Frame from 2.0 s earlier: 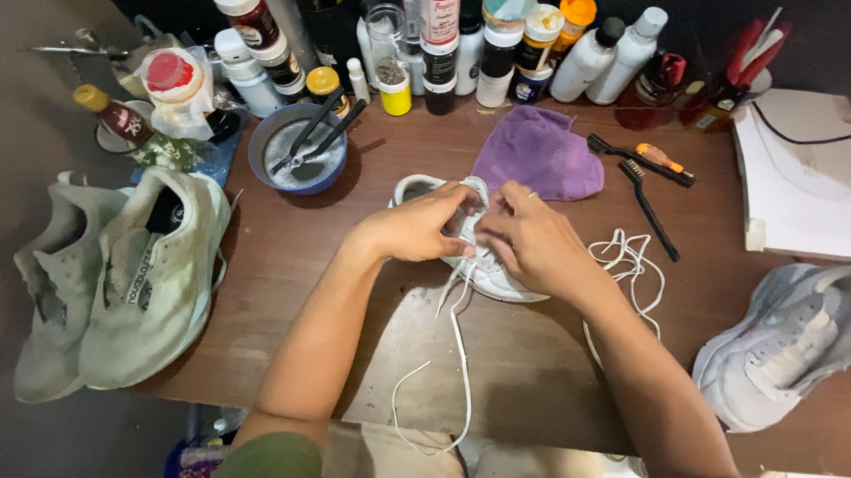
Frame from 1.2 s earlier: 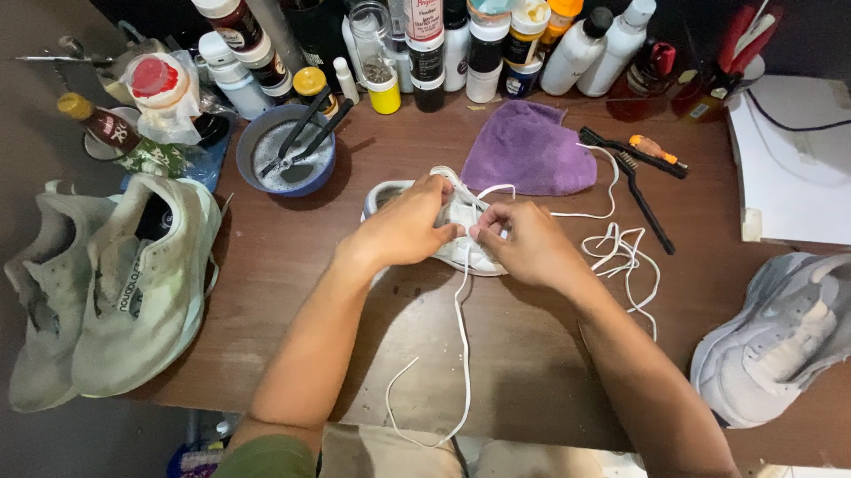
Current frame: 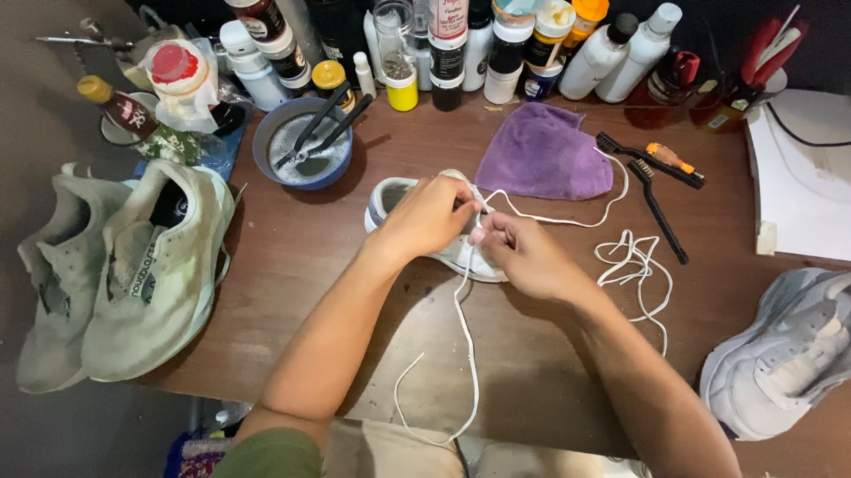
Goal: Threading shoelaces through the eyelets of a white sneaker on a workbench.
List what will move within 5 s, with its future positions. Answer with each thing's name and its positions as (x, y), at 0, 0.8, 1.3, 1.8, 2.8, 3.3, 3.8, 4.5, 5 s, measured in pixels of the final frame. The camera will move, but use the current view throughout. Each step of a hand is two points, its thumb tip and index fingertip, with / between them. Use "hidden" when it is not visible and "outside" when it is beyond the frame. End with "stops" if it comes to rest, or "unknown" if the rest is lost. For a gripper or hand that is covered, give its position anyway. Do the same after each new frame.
white sneaker with blue-grey heel: (455, 230) (461, 217) (462, 217) (463, 216) (467, 219) stops
white shoelace: (461, 289) (456, 290) (461, 307) (459, 315) (456, 326) (456, 323) stops
left hand: (477, 205)/(475, 214) (477, 203)/(472, 197) (483, 205)/(473, 198) (481, 198)/(469, 197) (463, 205)/(470, 197) (470, 206)/(473, 195) (455, 209)/(477, 193) (467, 199)/(479, 196) (473, 197)/(480, 200)
right hand: (482, 245)/(475, 251) (443, 297)/(463, 315) (443, 340)/(469, 361) (447, 372)/(490, 380) (446, 438)/(482, 427) (445, 463)/(485, 438) (436, 452)/(478, 425) (506, 198)/(500, 194) (501, 197)/(496, 192)

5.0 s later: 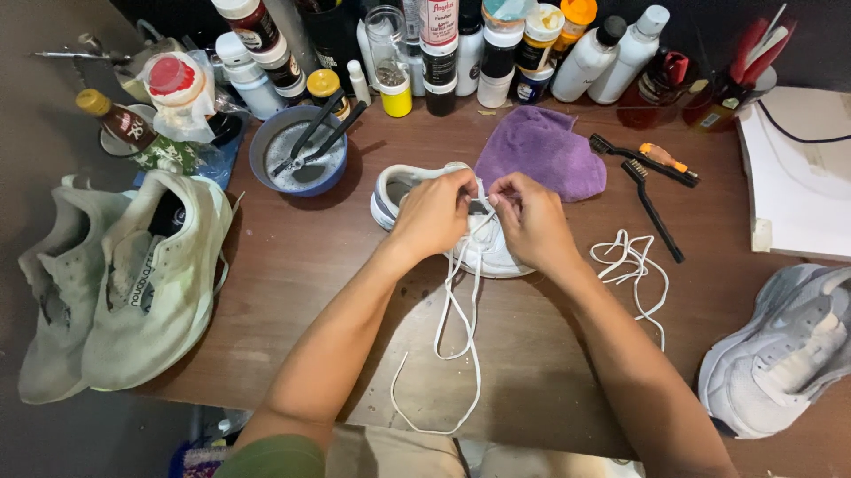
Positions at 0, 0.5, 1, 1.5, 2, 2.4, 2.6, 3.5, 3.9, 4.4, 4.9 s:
white shoelace: (459, 323) (458, 321) (460, 321) (460, 322) (459, 321) (458, 320) (459, 320) (455, 316) (454, 316) (459, 302) (460, 303)
left hand: (468, 199)/(475, 202) (464, 200)/(473, 202) (462, 203)/(473, 201) (469, 201)/(472, 202) (468, 199)/(474, 199) (469, 197)/(468, 200) (468, 196)/(472, 204) (456, 209)/(489, 208) (469, 216)/(469, 222) (463, 233)/(476, 220) (462, 239)/(461, 228)
right hand: (495, 199)/(490, 194) (490, 200)/(488, 199) (493, 200)/(489, 197) (495, 198)/(490, 196) (495, 202)/(487, 195) (494, 212)/(487, 197) (497, 213)/(492, 199) (495, 214)/(489, 209) (479, 237)/(478, 230) (502, 203)/(500, 204) (487, 227)/(480, 223)

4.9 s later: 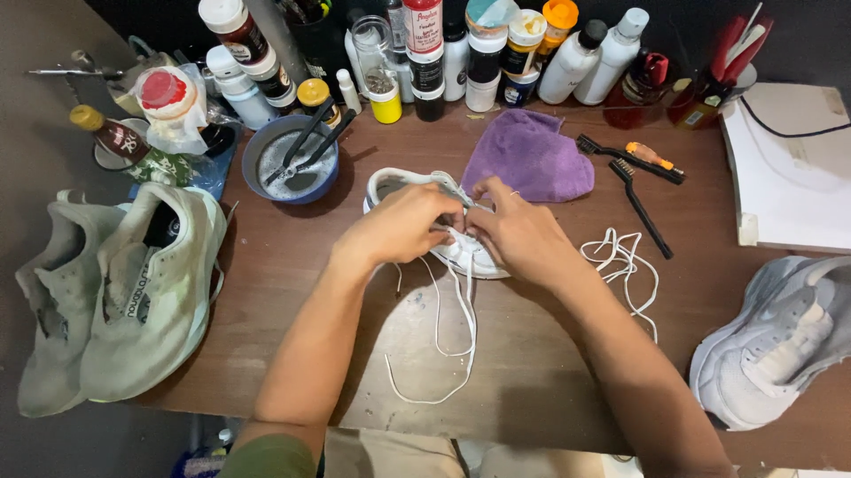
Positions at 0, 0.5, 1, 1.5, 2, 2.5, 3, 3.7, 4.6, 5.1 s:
white sneaker with blue-grey heel: (452, 227) (453, 229) (460, 233) (451, 229) (454, 229) (463, 237) (461, 237) (455, 232) (443, 219) (436, 214)
white shoelace: (455, 305) (449, 290) (460, 264) (451, 287) (457, 276) (469, 263) (467, 278) (466, 278) (464, 262) (480, 243)
left hand: (455, 242)/(454, 232) (453, 244)/(455, 237) (449, 243)/(447, 238) (452, 241)/(448, 233) (455, 238)/(453, 232) (460, 250)/(460, 240) (460, 272)/(460, 251) (466, 256)/(465, 250) (447, 214)/(459, 212) (443, 218)/(464, 205)
right hand: (479, 230)/(472, 226) (498, 218)/(491, 201) (565, 186)/(582, 175) (482, 241)/(477, 237) (496, 207)/(510, 197) (557, 207)/(572, 194) (489, 245)/(487, 239) (501, 228)/(493, 213) (483, 247)/(475, 244) (462, 261)/(459, 254)

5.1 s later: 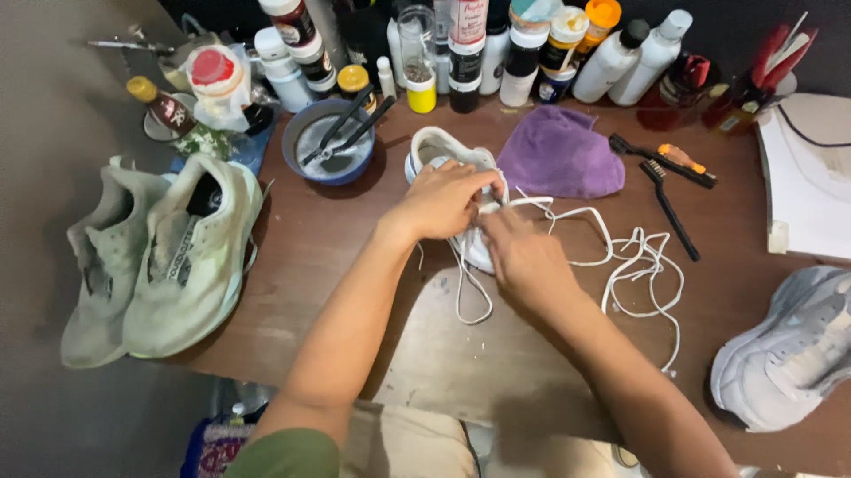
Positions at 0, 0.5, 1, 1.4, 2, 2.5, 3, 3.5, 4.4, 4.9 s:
white sneaker with blue-grey heel: (467, 202) (464, 203) (471, 210) (476, 214) (481, 212) (471, 210) stops
white shoelace: (509, 232) (513, 237) (509, 244) (625, 383) (578, 359) (549, 345) (549, 338) stops
left hand: (473, 206)/(494, 194) (477, 195)/(491, 200) (472, 198)/(488, 205) (471, 193)/(486, 201) (477, 197)/(488, 196) (464, 213)/(487, 196) (466, 215)/(497, 189) (472, 212)/(500, 186) (489, 219)/(503, 214) (503, 215)/(504, 211)
right hand: (490, 248)/(487, 242) (488, 245)/(492, 238) (489, 256)/(504, 269) (650, 474)/outside unknown

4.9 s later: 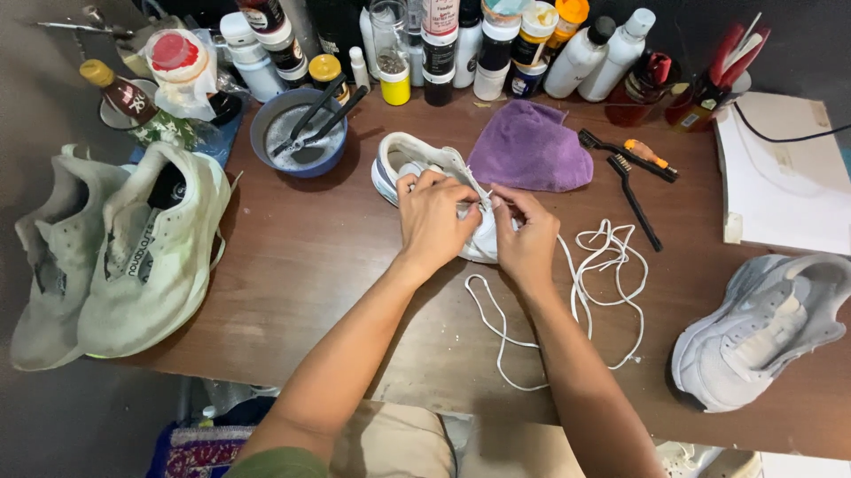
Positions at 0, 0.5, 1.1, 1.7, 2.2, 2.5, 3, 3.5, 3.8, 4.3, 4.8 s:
white sneaker with blue-grey heel: (445, 198) (447, 197) (445, 195) (446, 197) (451, 200) (451, 198) (448, 198) (452, 197) (454, 199) (427, 202) (420, 207)
white shoelace: (521, 323) (525, 323) (524, 324) (524, 326) (522, 326) (533, 319) (524, 331) (541, 325) (543, 324) (531, 323) (531, 321)
left hand: (476, 207)/(477, 203) (470, 207)/(475, 203) (471, 204)/(475, 199) (468, 206)/(477, 197) (481, 218)/(475, 190) (467, 202)/(472, 189) (457, 197)/(470, 186) (458, 196)/(449, 191) (448, 190)/(428, 199) (399, 174)/(412, 168) (440, 194)/(451, 183)
right hand: (497, 202)/(489, 184) (488, 214)/(486, 194) (495, 210)/(488, 195) (498, 209)/(489, 195) (562, 197)/(553, 190) (586, 201)/(583, 189) (491, 306)/(512, 317) (580, 181)/(576, 211) (600, 191)/(617, 185) (531, 223)/(554, 223) (555, 220)/(561, 213)

